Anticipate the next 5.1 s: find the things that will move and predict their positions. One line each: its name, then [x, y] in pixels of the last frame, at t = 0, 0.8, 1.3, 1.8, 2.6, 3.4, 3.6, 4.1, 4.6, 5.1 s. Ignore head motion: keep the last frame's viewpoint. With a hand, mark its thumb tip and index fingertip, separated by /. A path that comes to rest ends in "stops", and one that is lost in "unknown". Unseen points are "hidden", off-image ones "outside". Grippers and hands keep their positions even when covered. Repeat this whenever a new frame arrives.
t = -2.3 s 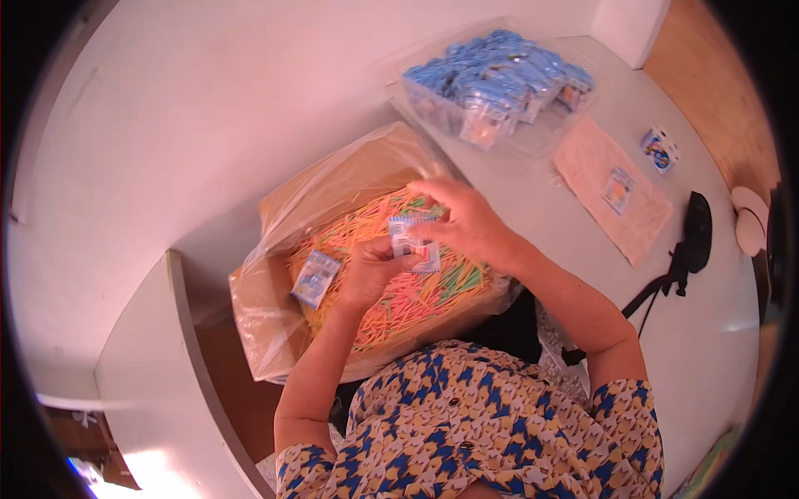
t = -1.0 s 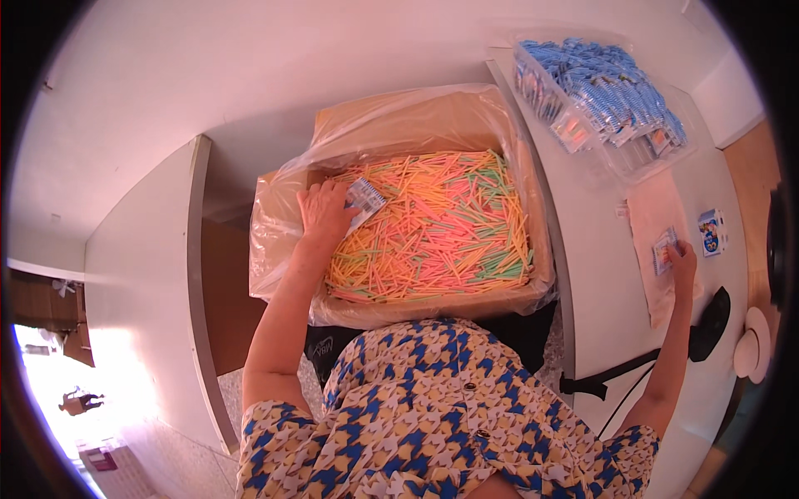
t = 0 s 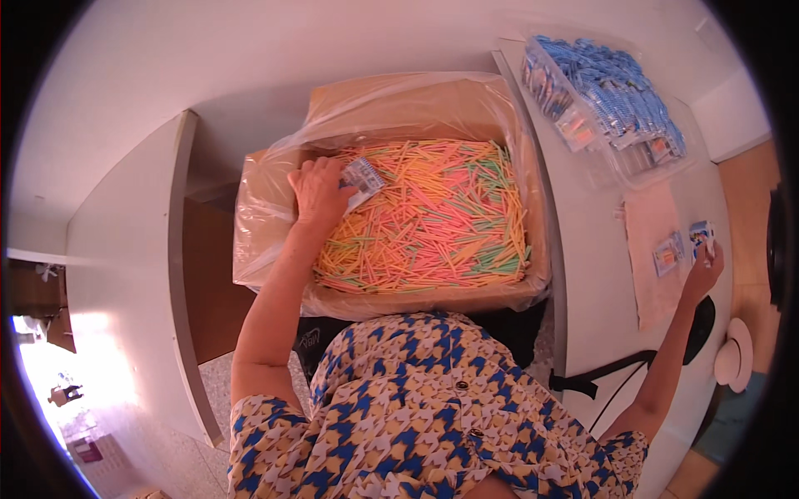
bunch of colorful sticks: hidden hidden hidden hidden [417, 158] [416, 167] [411, 176] [418, 204] [418, 205] [400, 174]
left hand: [351, 188]/[345, 167] [357, 176]/[351, 163] [359, 178]/[352, 164] [358, 173]/[350, 163] [356, 180]/[343, 172] [372, 169]/[354, 138] [406, 164]/[404, 157] [417, 177]/[438, 178] [433, 189]/[447, 184] [417, 169]/[425, 178]
right hand: [701, 247]/[712, 242] [377, 266]/[395, 231] [391, 279]/[382, 260] [386, 266]/[385, 258] [406, 144]/[407, 152] [405, 168]/[413, 186] [411, 185]/[417, 207] [421, 210]/[425, 218] [417, 172]/[425, 173] [449, 194]/[447, 193]

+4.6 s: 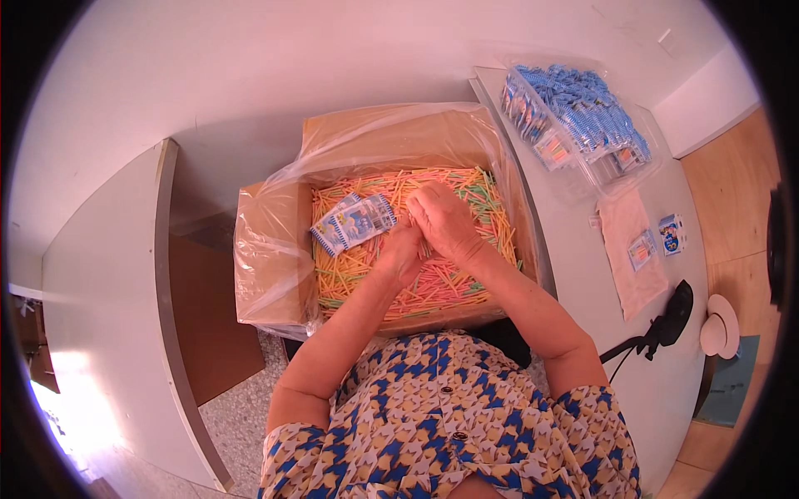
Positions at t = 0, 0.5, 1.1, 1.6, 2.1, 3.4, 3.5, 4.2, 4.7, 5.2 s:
bunch of colorful sticks: [415, 232] [396, 203] [386, 204] [414, 221] [412, 230] [404, 219] [420, 226] [416, 240] [433, 238] [454, 266]
left hand: [427, 215]/[439, 210] [413, 198]/[421, 206] [397, 190]/[405, 201] [422, 206]/[428, 222] [421, 220]/[430, 215] [420, 209]/[427, 223] [427, 211]/[438, 224] [425, 224]/[430, 225] [458, 256]/[453, 234] [360, 224]/[358, 204]
right hand: [414, 201]/[421, 202] [446, 220]/[442, 219] [445, 292]/[445, 292] [437, 234]/[444, 228] [420, 255]/[403, 206] [457, 258]/[462, 257] [450, 246]/[455, 246] [424, 259]/[412, 213] [417, 238]/[438, 234] [439, 262]/[453, 266]

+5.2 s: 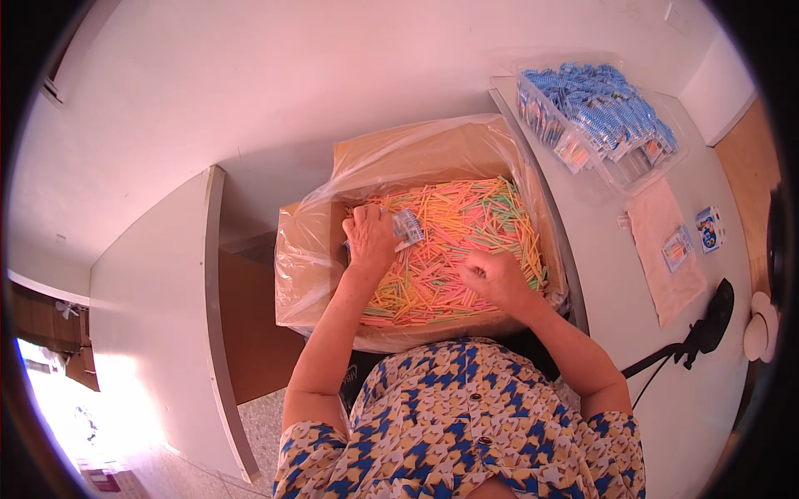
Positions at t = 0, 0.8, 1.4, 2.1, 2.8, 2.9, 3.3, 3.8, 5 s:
small blue-and-clear packet: [403, 228] [416, 229] [462, 244] [447, 231] [457, 248] [462, 247] [465, 244] [466, 234] [675, 249]
bunch of colorful sticks: [477, 273] [464, 278] [487, 277] [497, 296] [488, 236] [486, 234] [477, 234] hidden hidden
left hand: [394, 237]/[389, 218] [403, 229]/[394, 222] [450, 240]/[453, 244] [444, 228]/[453, 230] [461, 253]/[465, 244] [461, 254]/[466, 245] [459, 253]/[463, 246] [453, 241]/[458, 242] [376, 238]/[370, 219]
right hand: [462, 270]/[477, 274] [451, 262]/[468, 266] [472, 256]/[474, 254] [482, 285]/[499, 286] [473, 210]/[485, 223] [474, 208]/[487, 218] [461, 207]/[481, 209] [467, 227]/[477, 213] [495, 255]/[495, 253]

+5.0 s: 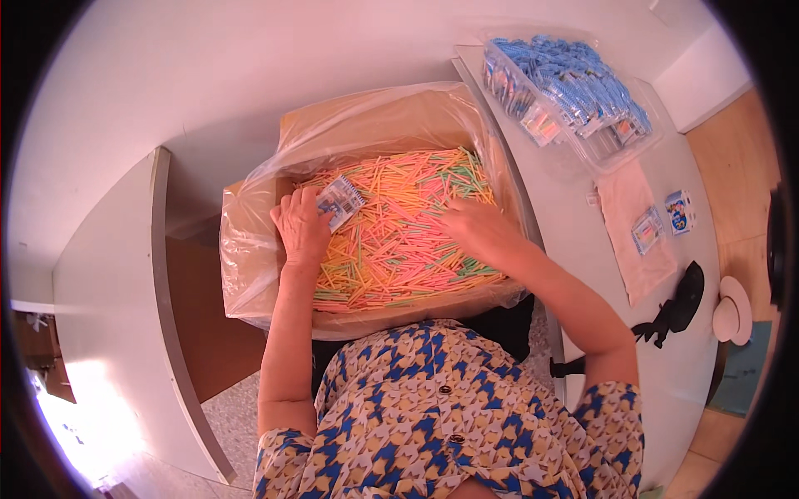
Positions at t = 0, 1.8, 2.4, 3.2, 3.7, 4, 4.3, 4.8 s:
small blue-and-clear packet: [338, 201] [316, 193] [316, 193] [316, 193] [316, 193] [333, 198] [331, 207] [334, 196]
bunch of colorful sticks: hidden [415, 218] [410, 220] [421, 215] [452, 230] [438, 251] [434, 262] [435, 266]
left hand: [326, 216]/[318, 196] [410, 194]/[425, 200] [410, 200]/[422, 198] [447, 225]/[440, 205] [378, 209]/[357, 179] [331, 206]/[314, 186] [331, 205]/[313, 194] [331, 197]/[323, 193]
right hand: [455, 232]/[456, 230] [417, 221]/[414, 222] [417, 241]/[398, 184] [400, 221]/[423, 209] [446, 204]/[462, 215] [429, 230]/[451, 235] [420, 245]/[440, 247] [419, 246]/[440, 249]

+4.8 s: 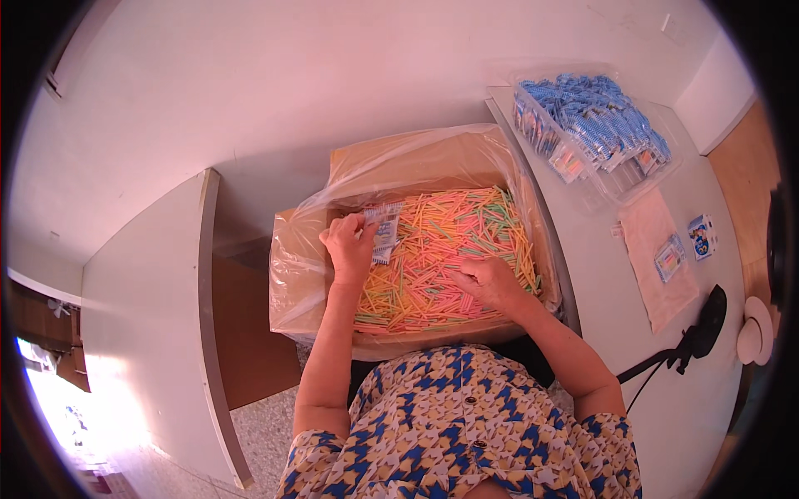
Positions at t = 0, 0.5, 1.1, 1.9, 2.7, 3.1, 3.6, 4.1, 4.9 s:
small blue-and-clear packet: [381, 227] [449, 254] [460, 255] [463, 248] [668, 259] stops
bunch of colorful sticks: [468, 294] [479, 290] [496, 255] hidden hidden hidden hidden hidden hidden
left hand: [375, 229]/[367, 224] [438, 245]/[442, 250] [446, 258]/[450, 249] [447, 249]/[452, 248] [362, 248]/[357, 223] [391, 216]/[389, 205] [391, 214]/[389, 209] [408, 220]/[406, 215] [454, 223]/[462, 239]
right hand: [454, 276]/[474, 279] [463, 270]/[469, 274] [479, 226]/[497, 244] [462, 236]/[472, 229] [682, 246]/[688, 239] [487, 274]/[491, 275] [472, 261]/[472, 260] [476, 260]/[476, 256] [459, 245]/[465, 235]

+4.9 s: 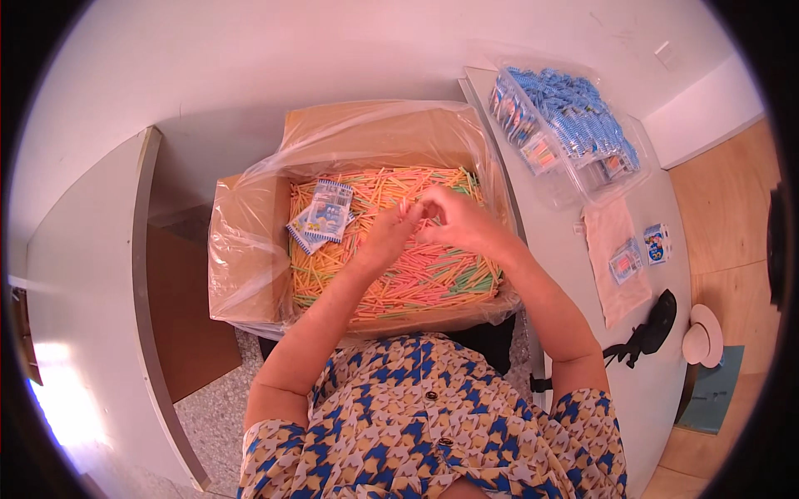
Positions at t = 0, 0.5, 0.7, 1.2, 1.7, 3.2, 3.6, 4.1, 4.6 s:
small blue-and-clear packet: [328, 210] [328, 210] [328, 210] [328, 210] [328, 210] [328, 210] [338, 201] [339, 210] [428, 234]
bunch of colorful sticks: [407, 212] [385, 197] [390, 205] [416, 219] [411, 226] [434, 241] [425, 259] [412, 260] [429, 260]
left hand: [421, 203]/[426, 221] [399, 190]/[400, 209] [407, 199]/[412, 216] [430, 212]/[439, 223] [424, 209]/[435, 214] [389, 241]/[384, 217] [329, 205]/[314, 194] [311, 193]/[308, 182] [397, 220]/[403, 228]
right hand: [424, 228]/[432, 218] [443, 248]/[443, 246] [445, 234]/[448, 234] [424, 235]/[425, 229] [423, 253]/[414, 184] [429, 216]/[443, 231] [418, 238]/[436, 249] [404, 249]/[425, 254] [419, 239]/[421, 237]

